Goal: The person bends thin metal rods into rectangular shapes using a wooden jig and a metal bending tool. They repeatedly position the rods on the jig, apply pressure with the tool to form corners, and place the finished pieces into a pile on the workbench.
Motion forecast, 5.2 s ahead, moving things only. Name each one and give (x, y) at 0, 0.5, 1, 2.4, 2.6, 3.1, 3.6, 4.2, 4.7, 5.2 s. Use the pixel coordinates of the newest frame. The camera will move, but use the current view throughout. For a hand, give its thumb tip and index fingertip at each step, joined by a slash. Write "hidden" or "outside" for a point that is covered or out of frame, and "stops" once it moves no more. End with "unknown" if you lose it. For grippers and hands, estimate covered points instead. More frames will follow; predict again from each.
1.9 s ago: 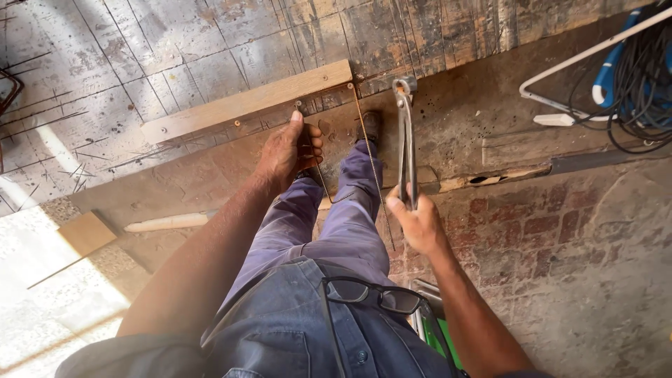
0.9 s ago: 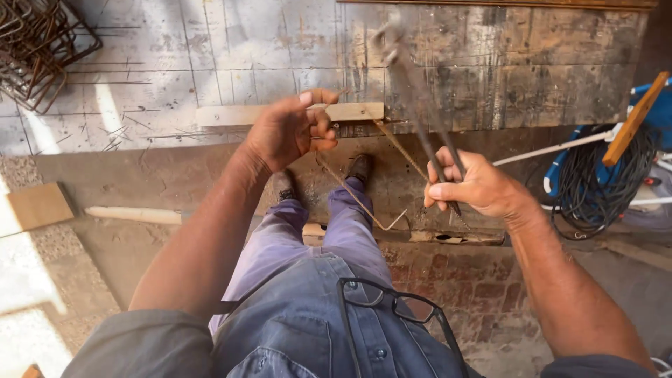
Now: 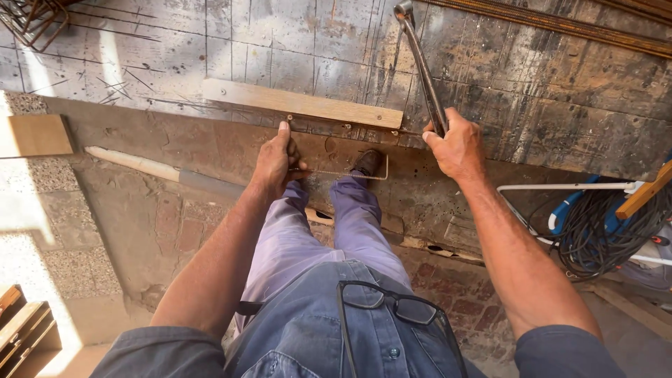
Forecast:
long metal pincers: (423, 71) (470, 143) (441, 176) (392, 191) (381, 189) (361, 184) (357, 180) (358, 180) (414, 188) (468, 130)
thin metal rod bent into a rectangle: (346, 158) (341, 158) (341, 158) (338, 154) (335, 153) (336, 154) (338, 153) (338, 154) (337, 152) (352, 140)
left hand: (285, 122)/(293, 150) (286, 119)/(292, 150) (285, 118)/(288, 150) (288, 115)/(289, 149) (285, 118)/(285, 150) (288, 119)/(286, 150) (293, 118)/(290, 151) (294, 118)/(293, 151) (287, 123)/(294, 149) (289, 115)/(291, 131)
right hand: (428, 136)/(430, 130) (482, 180)/(475, 190) (486, 197)/(460, 198) (378, 249)/(378, 246) (352, 243)/(354, 242) (316, 220)/(318, 222) (307, 209)/(310, 211) (315, 213)/(313, 208) (388, 225)/(388, 223) (425, 168)/(431, 160)

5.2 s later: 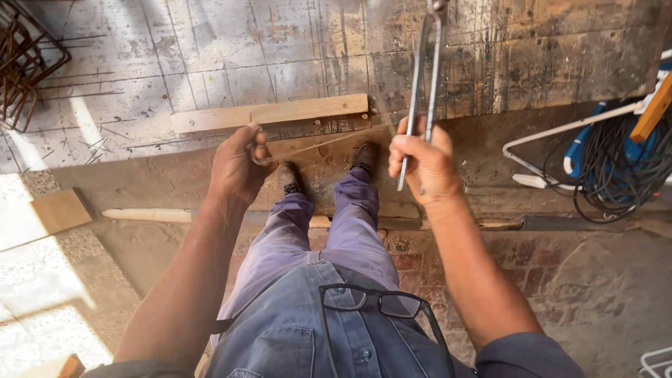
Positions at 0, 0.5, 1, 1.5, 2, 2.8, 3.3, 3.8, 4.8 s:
long metal pincers: (425, 89) (378, 102) (363, 61) (364, 61) (443, 127) (427, 142) (416, 156) (371, 180) (333, 175)
thin metal rod bent into a rectangle: (320, 131) (350, 167) (348, 166) (347, 169) (346, 166) (347, 164) (345, 166) (347, 167) (345, 174)
left hand: (256, 125)/(263, 140) (313, 163)/(321, 172) (318, 133)/(336, 151) (316, 131)/(330, 152) (315, 130)/(328, 149) (316, 129)/(331, 148) (315, 130)/(329, 150) (317, 129)/(332, 152) (318, 129)/(330, 156)
right hand: (394, 138)/(400, 129) (405, 175)/(400, 165) (393, 116)/(392, 107) (392, 115)/(394, 104) (469, 154)/(457, 162) (464, 147)/(449, 161) (451, 198)/(448, 200) (351, 234)/(351, 236) (287, 203)/(291, 204)

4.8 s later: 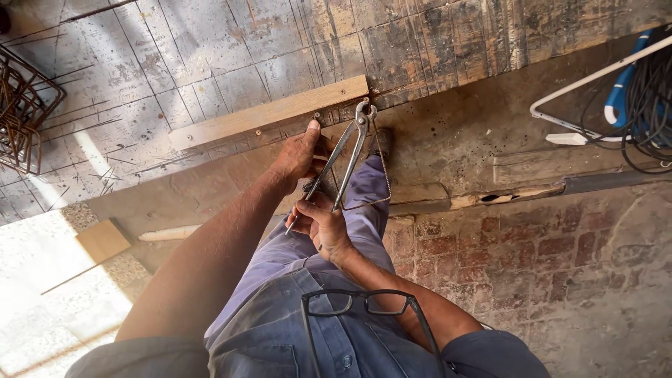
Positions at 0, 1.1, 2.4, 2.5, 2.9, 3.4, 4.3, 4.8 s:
long metal pincers: (339, 166) (360, 152) (422, 66) (416, 66) (403, 40) (400, 18) (428, 74) (417, 71)
thin metal rod bent into a rectangle: (352, 163) (352, 163) outside hidden hidden hidden hidden hidden
thin straight metal rod: hidden hidden hidden hidden hidden outside (330, 14) (330, 14)
left hand: (315, 119)/(333, 146) (346, 213)/(346, 212) outside outside outside outside (119, 67)/(104, 66) outside
right hand: (296, 202)/(300, 203) (410, 174)/(407, 175) (447, 99)/(450, 110) (443, 105)/(449, 114) (444, 81)/(434, 67) (436, 62)/(438, 69) (456, 117)/(454, 126) (440, 116)/(441, 124)

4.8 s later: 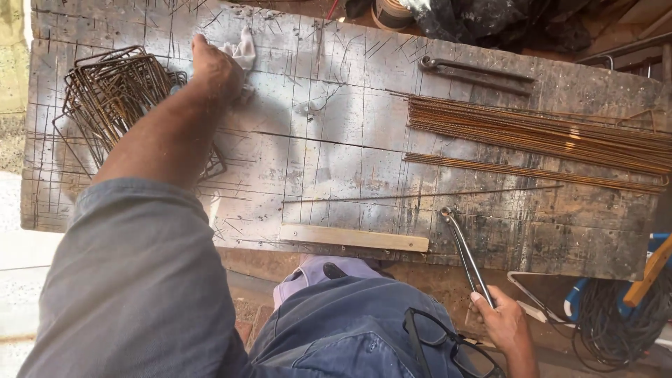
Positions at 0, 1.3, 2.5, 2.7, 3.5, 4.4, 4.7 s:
long metal pincers: (466, 255) (460, 255) (459, 256) (459, 255) (458, 255) (458, 260) (471, 272)
left hand: (223, 90)/(210, 85) (236, 63)/(231, 67) (234, 64)/(231, 66) (235, 62)/(234, 62) (223, 70)/(219, 75) (378, 197)/(379, 195) (383, 192)/(382, 186)
right hand: (475, 295)/(472, 297) (467, 295)/(463, 299) (463, 296)/(458, 297) (462, 295)/(458, 297) (460, 295)/(456, 298) (458, 299)/(457, 310) (469, 317)/(465, 312)

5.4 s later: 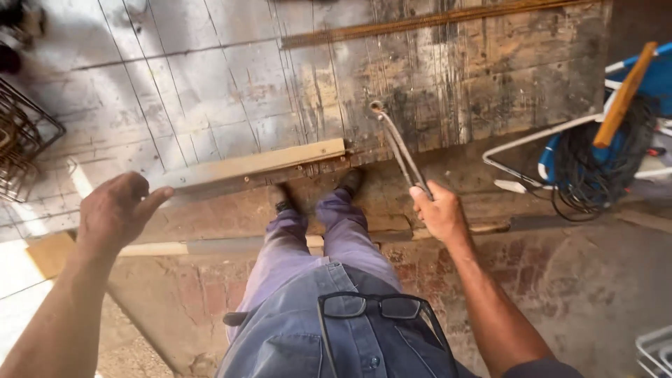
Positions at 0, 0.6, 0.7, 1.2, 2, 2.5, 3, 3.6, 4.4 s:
long metal pincers: (402, 152) (369, 174) (369, 175) (419, 183) (401, 176) (398, 176) (372, 202) (328, 212) (330, 215)
thin straight metal rod: (247, 176) (222, 182) (223, 182) (230, 177) (240, 177) (236, 180) (227, 178) stops
left hand: (170, 190)/(142, 201) (167, 185)/(145, 187) (171, 190)/(147, 189) (168, 185)/(147, 191) (170, 184)/(149, 190) (167, 187)/(150, 192) (168, 185)/(147, 190) (165, 188)/(146, 190) (168, 191)/(152, 193)
right hand: (415, 191)/(413, 197) (368, 208)/(368, 212) (373, 207)/(371, 219) (422, 212)/(417, 228) (433, 181)/(418, 191) (427, 203)/(440, 203) (378, 251)/(377, 248) (297, 246)/(299, 245) (308, 245)/(301, 249)

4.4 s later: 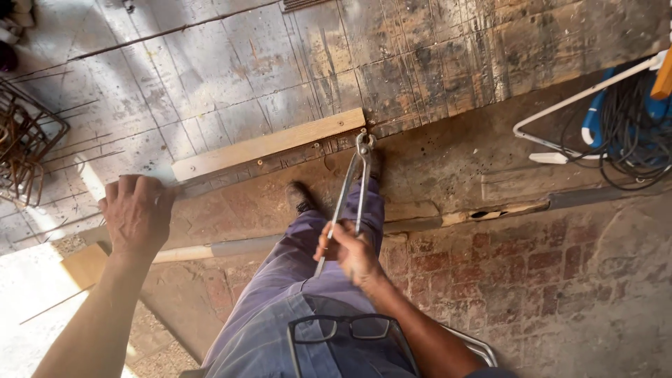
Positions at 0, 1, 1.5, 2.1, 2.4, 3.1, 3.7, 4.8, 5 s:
long metal pincers: (352, 194) (342, 67) (383, 127) (394, 63) (397, 67) (444, 113) (429, 139) (384, 190) (370, 191)
thin straight metal rod: (236, 168) (348, 91) (387, 171) (378, 120) (382, 119) (398, 117) (398, 117) (373, 150) (376, 152)
left hand: (176, 189)/(160, 192) (327, 175)/(330, 163) (182, 205)/(214, 183) (249, 164)/(255, 169) (253, 162)/(261, 170) (260, 162)/(270, 176) stops
right hand: (332, 230)/(323, 235) (326, 148)/(329, 142) (410, 169)/(411, 166) (418, 110)/(421, 102) (420, 107)/(422, 100) (472, 128)/(461, 133) (457, 137)/(445, 151) (377, 236)/(377, 234) (351, 238)/(353, 237)

